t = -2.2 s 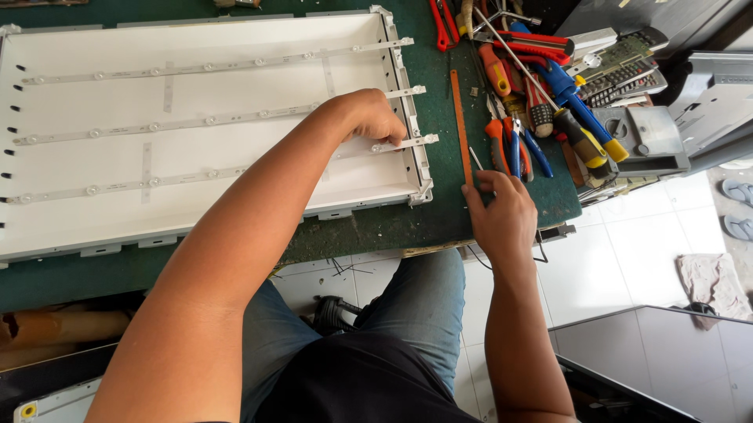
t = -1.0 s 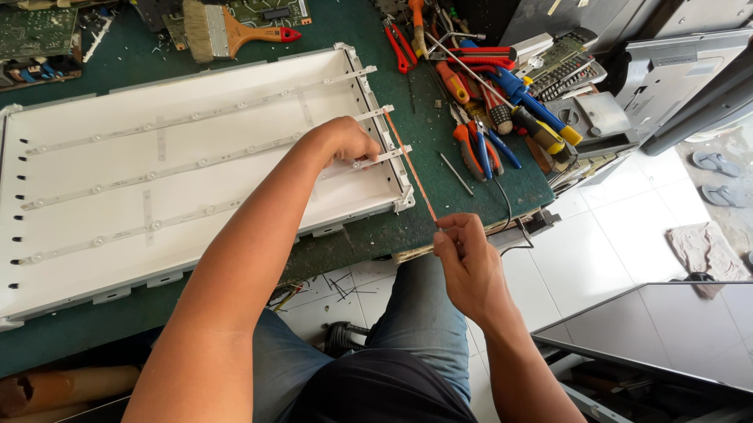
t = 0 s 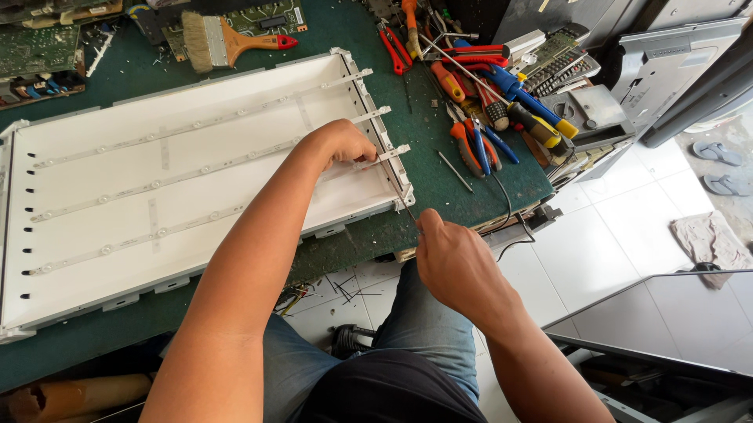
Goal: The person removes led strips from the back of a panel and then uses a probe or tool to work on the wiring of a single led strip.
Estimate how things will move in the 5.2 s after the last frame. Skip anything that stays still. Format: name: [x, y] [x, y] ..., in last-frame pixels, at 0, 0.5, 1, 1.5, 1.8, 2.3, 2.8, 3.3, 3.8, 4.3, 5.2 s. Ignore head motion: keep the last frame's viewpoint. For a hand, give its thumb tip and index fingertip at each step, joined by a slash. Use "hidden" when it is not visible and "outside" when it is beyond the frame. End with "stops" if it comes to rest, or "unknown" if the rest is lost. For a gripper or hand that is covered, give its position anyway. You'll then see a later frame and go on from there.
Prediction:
orange hacksaw blade: [405, 204] [406, 204] [408, 211] [405, 201] [403, 190] [435, 150] [409, 176] stops
white LED strip: [218, 215] [215, 214] [216, 215] [218, 211] [217, 210] [215, 134] outside outside outside [100, 315] [228, 273]
white TV backlight panel: [200, 184] [200, 184] [200, 184] [200, 184] [200, 184] [200, 184] [200, 184] [226, 170] [198, 153] [207, 149] [207, 149]
left hand: [375, 167]/[368, 168] [376, 167]/[365, 163] [378, 170]/[362, 162] [380, 170]/[361, 157] [378, 163]/[363, 154] [363, 88]/[372, 98] [207, 269]/[188, 267] [144, 287]/[160, 269] [141, 257]/[150, 247] [314, 246]/[314, 221] [381, 246]/[385, 233]
right hand: [425, 245]/[422, 237] [420, 245]/[423, 236] [429, 254]/[427, 250] [421, 239]/[425, 235] [428, 229]/[428, 222] [451, 194]/[452, 177] [390, 226]/[399, 185] [381, 210]/[386, 196] [361, 192]/[369, 178] [382, 229]/[369, 215] [454, 242]/[465, 209]

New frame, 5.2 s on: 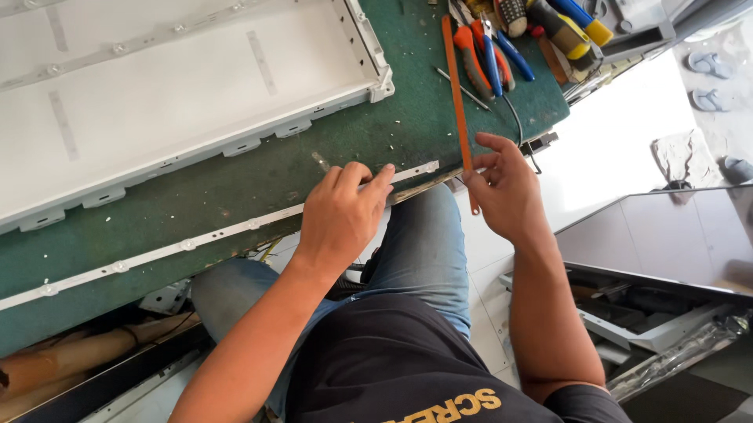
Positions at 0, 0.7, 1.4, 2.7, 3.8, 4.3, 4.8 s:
orange hacksaw blade: [460, 114] [442, 185] [420, 179] [483, 230] [393, 202] stops
white LED strip: [206, 239] [221, 239] [222, 240] [167, 264] [207, 247] stops
left hand: [387, 194]/[392, 179] [383, 194]/[389, 191] [385, 189]/[386, 185] [338, 185]/[339, 185] [375, 198]/[375, 196] stops
right hand: [470, 186]/[482, 144] [449, 244]/[427, 235] [422, 236]/[403, 243] [488, 250]/[466, 262] [405, 245]/[390, 263] [402, 245]/[386, 260] [401, 244]/[382, 259]

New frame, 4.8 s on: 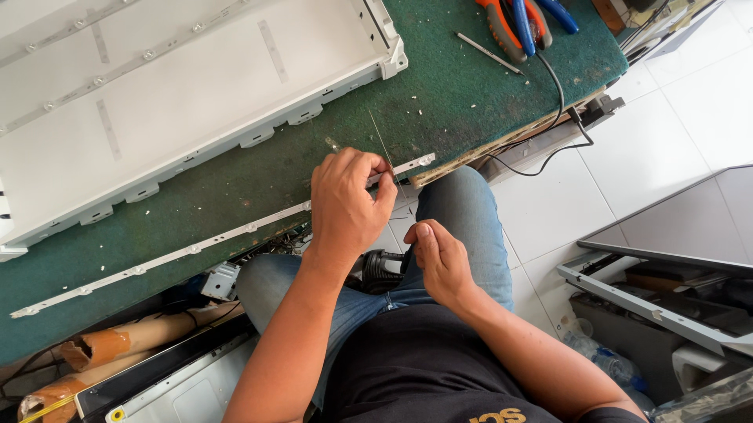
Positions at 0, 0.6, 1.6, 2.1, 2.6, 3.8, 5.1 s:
orange hacksaw blade: [398, 184] [399, 183] [400, 184] [398, 185] [423, 227] [390, 161] [391, 157]
right hand: [425, 233]/[407, 248] [422, 234]/[407, 254] [425, 232]/[416, 252] [419, 238]/[411, 261] [443, 262]/[439, 287] [406, 194]/[400, 224] [415, 213]/[411, 238]

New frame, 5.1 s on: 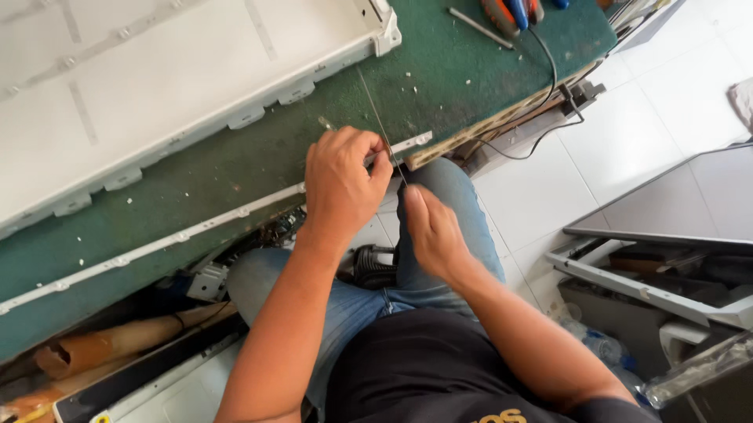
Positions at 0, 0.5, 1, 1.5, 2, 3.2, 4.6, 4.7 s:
orange hacksaw blade: [387, 143] [409, 191] [390, 148] [383, 123] [399, 178] [405, 185] [393, 169] [381, 146]
right hand: [413, 200]/[409, 226] [427, 233]/[423, 263] [415, 183]/[412, 221] [404, 176]/[397, 215] [419, 222]/[414, 251] [425, 224]/[423, 259] [413, 215]/[412, 250] [409, 201]/[409, 232]

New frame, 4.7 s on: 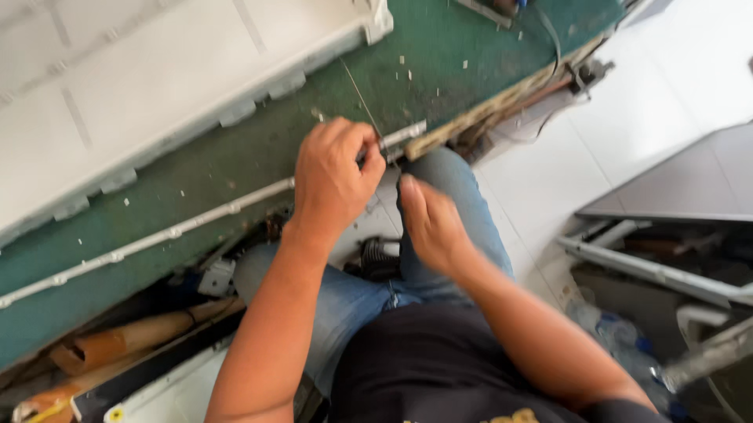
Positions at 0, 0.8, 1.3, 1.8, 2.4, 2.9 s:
orange hacksaw blade: [379, 135] [363, 101] [395, 161] [383, 158] [391, 151] [363, 95]
right hand: [410, 191]/[411, 224] [393, 161]/[395, 201] [414, 211]/[415, 245] [387, 213]/[386, 239] [412, 200]/[413, 237] [401, 151]/[394, 194]

